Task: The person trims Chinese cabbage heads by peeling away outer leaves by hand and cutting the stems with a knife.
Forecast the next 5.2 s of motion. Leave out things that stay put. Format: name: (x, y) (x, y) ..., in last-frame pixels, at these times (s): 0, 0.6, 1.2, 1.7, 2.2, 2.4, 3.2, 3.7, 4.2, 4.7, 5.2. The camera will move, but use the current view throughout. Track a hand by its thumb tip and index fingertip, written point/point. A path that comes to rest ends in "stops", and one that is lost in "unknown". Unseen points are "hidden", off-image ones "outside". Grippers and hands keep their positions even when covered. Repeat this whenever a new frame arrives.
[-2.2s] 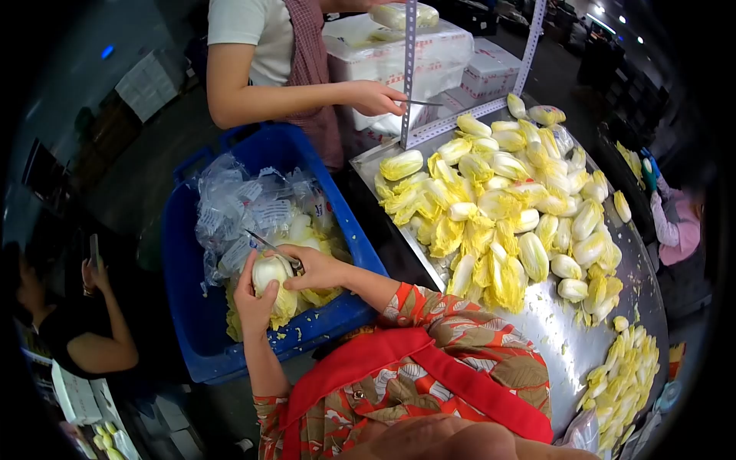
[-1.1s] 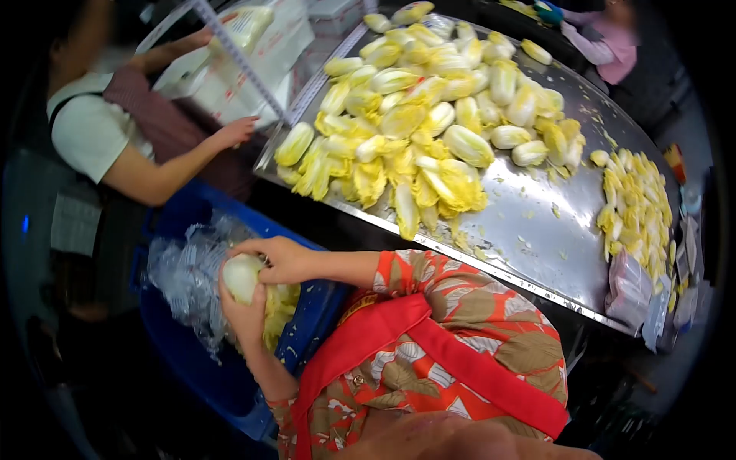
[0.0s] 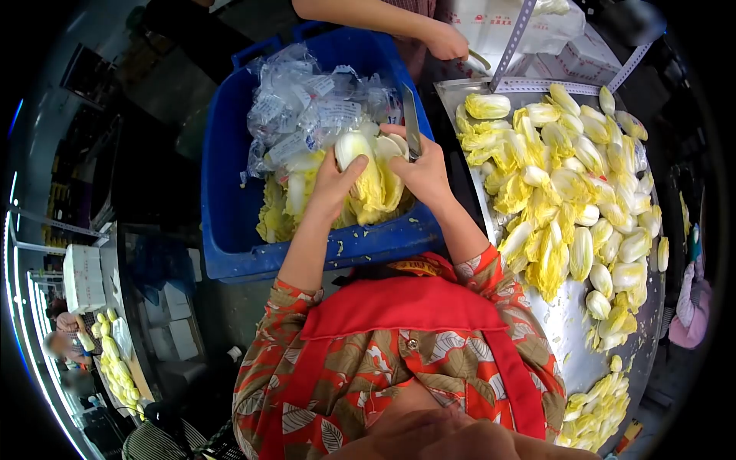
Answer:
kitchen knife with wooden handle: (412, 129) (427, 121) (422, 122) (470, 125) (580, 179) (472, 169) (355, 152) (370, 134) (379, 126) (383, 128) (387, 129)
Chinese cabbage head: (361, 167) (374, 162) (365, 170) (370, 165) (381, 166) (391, 169) (342, 181) (338, 186) (332, 181) (344, 172) (373, 172)
bunch of outer cabbage leaves: (390, 167) (400, 158) (393, 171) (420, 176) (561, 179) hidden hidden hidden hidden hidden hidden
left hand: (359, 160)/(351, 141) (367, 152)/(368, 138) (366, 158)/(360, 130) (346, 143)/(375, 140) (370, 153)/(382, 141) (386, 158)/(385, 135) (354, 194)/(329, 151) (345, 187)/(329, 150) (319, 171)/(321, 147) (335, 179)/(330, 157) (374, 170)/(368, 139)
right hand: (395, 160)/(385, 132) (399, 153)/(394, 132) (386, 157)/(384, 134) (437, 152)/(433, 130) (555, 189)/(570, 178) (446, 183)/(449, 163) (358, 187)/(348, 157) (359, 176)/(348, 154) (363, 166)/(355, 152) (350, 193)/(346, 151) (386, 176)/(384, 144)

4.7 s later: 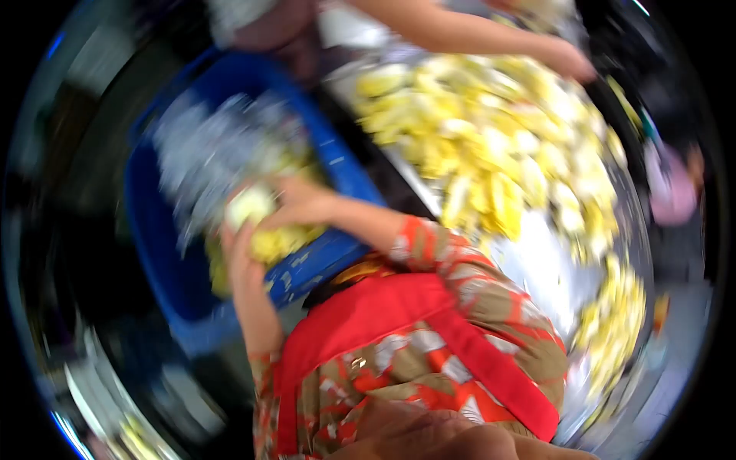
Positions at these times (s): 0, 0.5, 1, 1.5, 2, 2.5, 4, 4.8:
kitchen knife with wooden handle: (270, 152) (273, 154) (275, 147) (278, 140) (255, 159) (266, 160) hidden hidden
Chinese cabbage head: (253, 210) (278, 199) (278, 191) (260, 213) (250, 212) (255, 205) (252, 226) (252, 225)
bunch of outer cabbage leaves: hidden hidden hidden (286, 202) (275, 212) (276, 202) (267, 206) (498, 207)
left hand: (249, 220)/(237, 200) (278, 198)/(263, 169) (275, 204)/(266, 177) (246, 201)/(251, 185) (243, 200)/(239, 184) (257, 200)/(234, 181) (250, 219)/(243, 187) (245, 208)/(246, 193)
right hand: (264, 230)/(246, 189) (291, 199)/(277, 169) (300, 190)/(288, 163) (261, 188)/(261, 169) (259, 213)/(247, 176) (271, 201)/(251, 169) (270, 201)/(235, 176) (510, 208)/(512, 180)

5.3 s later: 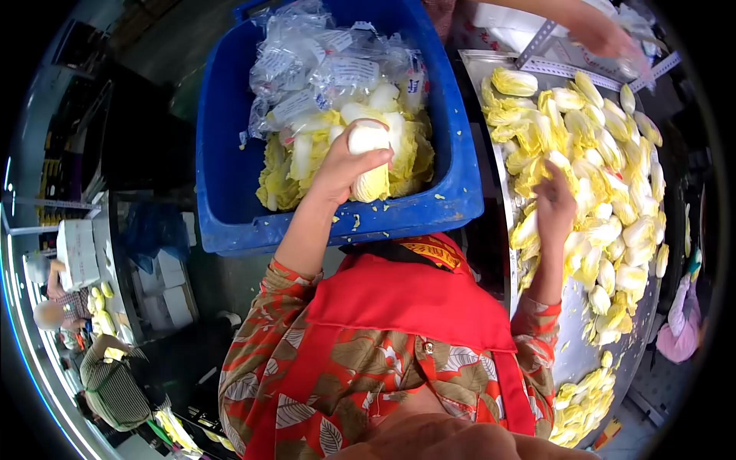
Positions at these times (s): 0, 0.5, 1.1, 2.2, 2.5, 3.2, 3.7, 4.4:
kitchen knife with wooden handle: hidden (365, 152) (349, 128) (399, 202) (492, 221) (568, 316) (585, 304) (585, 315)
Chinese cabbage head: (369, 159) (358, 180) (329, 171) (370, 169) (458, 202) (582, 289) (577, 295) (563, 281)
left hand: (385, 152)/(385, 128) (373, 163)/(373, 144) (286, 131)/(342, 138) (327, 129)/(362, 120) (470, 187)/(473, 167) (588, 284)/(592, 265) (594, 294)/(594, 285) (585, 267)/(579, 262)
right hand: (541, 188)/(546, 161) (399, 152)/(381, 128) (354, 148)/(354, 127) (365, 205)/(385, 152) (457, 240)/(477, 193) (561, 307)/(583, 289) (574, 309)/(563, 295) (573, 308)/(585, 299)

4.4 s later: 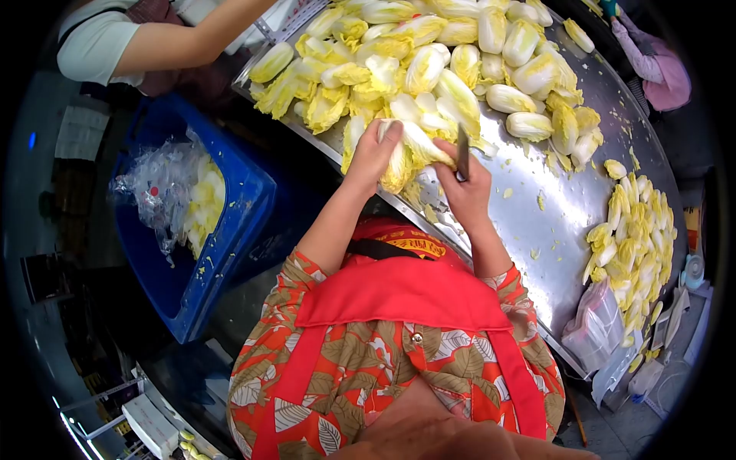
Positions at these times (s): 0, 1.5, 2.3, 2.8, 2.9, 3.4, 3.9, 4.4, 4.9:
kitchen knife with wooden handle: (462, 158) (433, 162) (469, 203) (303, 179) (279, 185) (205, 177) (302, 191) (540, 260) (605, 198)
Chinese cabbage head: (394, 155) (301, 206) (409, 176) (295, 186) (270, 194) (195, 226) (277, 183) (562, 236) hidden
pale yellow cabbage leaf: (428, 146) (416, 124) (416, 124) hidden hidden hidden hidden hidden hidden
left hand: (395, 120)/(401, 123) (301, 181)/(309, 179) (428, 178)/(427, 154) (314, 182)/(300, 166) (288, 186)/(274, 172) (199, 215)/(197, 212) (250, 182)/(265, 150) (392, 172)/(394, 172) (408, 172)/(408, 151)
right hand: (438, 165)/(438, 144) (400, 172)/(405, 160) (457, 203)/(459, 175) (325, 176)/(309, 158) (299, 178)/(281, 161) (223, 174)/(211, 164) (280, 212)/(278, 154) (570, 240)/(561, 238) (584, 197)/(585, 188)

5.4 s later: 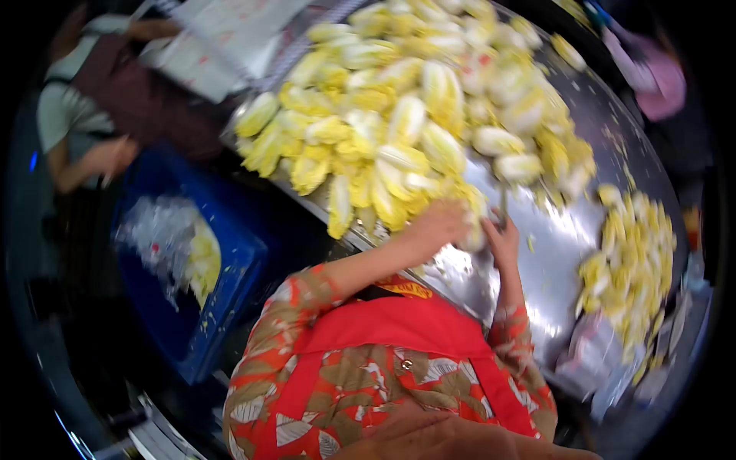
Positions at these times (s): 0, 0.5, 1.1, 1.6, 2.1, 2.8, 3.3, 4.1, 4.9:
kitchen knife with wooden handle: (503, 207) (530, 250) (393, 229) (194, 281) (182, 284) (180, 296) (171, 275) (165, 282) (167, 280)
Chinese cabbage head: (466, 219) (488, 222) (291, 202) (209, 252) (198, 263) (196, 287) (192, 276) (187, 274) (188, 271)
left hand: (447, 237)/(469, 226) (474, 238)/(488, 211) (281, 248)/(245, 204) (196, 292)/(168, 267) (181, 298)/(159, 271) (172, 319)/(165, 290) (173, 307)/(153, 286) (173, 295)/(149, 283) (158, 295)/(147, 279)
right hand: (484, 220)/(493, 211) (509, 254)/(509, 237) (386, 249)/(374, 237) (205, 271)/(187, 264) (191, 275)/(177, 268) (181, 285)/(174, 282) (174, 268)/(171, 265) (171, 276)/(165, 272) (166, 293)/(155, 270)

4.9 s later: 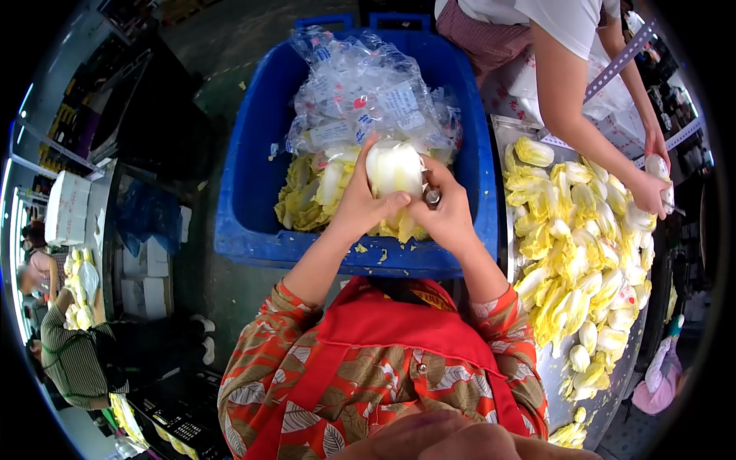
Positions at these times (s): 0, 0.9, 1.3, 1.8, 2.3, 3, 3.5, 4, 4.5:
kitchen knife with wooden handle: (430, 193) (402, 191) (415, 202) (450, 143) (430, 162) (422, 156) (413, 165) (411, 145) (431, 133)
Chinese cabbage head: (397, 182) (387, 187) (401, 194) (390, 185) (398, 181) (384, 175) (395, 179) (399, 166) (391, 182)
left hand: (407, 191)/(379, 142) (404, 208)/(392, 159) (416, 220)/(414, 172) (407, 191)/(389, 150) (410, 178)/(387, 132) (375, 153)/(352, 120) (402, 165)/(374, 119) (416, 176)/(376, 125) (387, 172)/(368, 132)
right hand: (410, 197)/(418, 159) (433, 195)/(425, 175) (442, 197)/(434, 181) (441, 178)/(435, 154) (427, 181)/(419, 151) (405, 184)/(404, 146) (417, 188)/(411, 142) (423, 172)/(420, 140) (429, 157)/(441, 124)

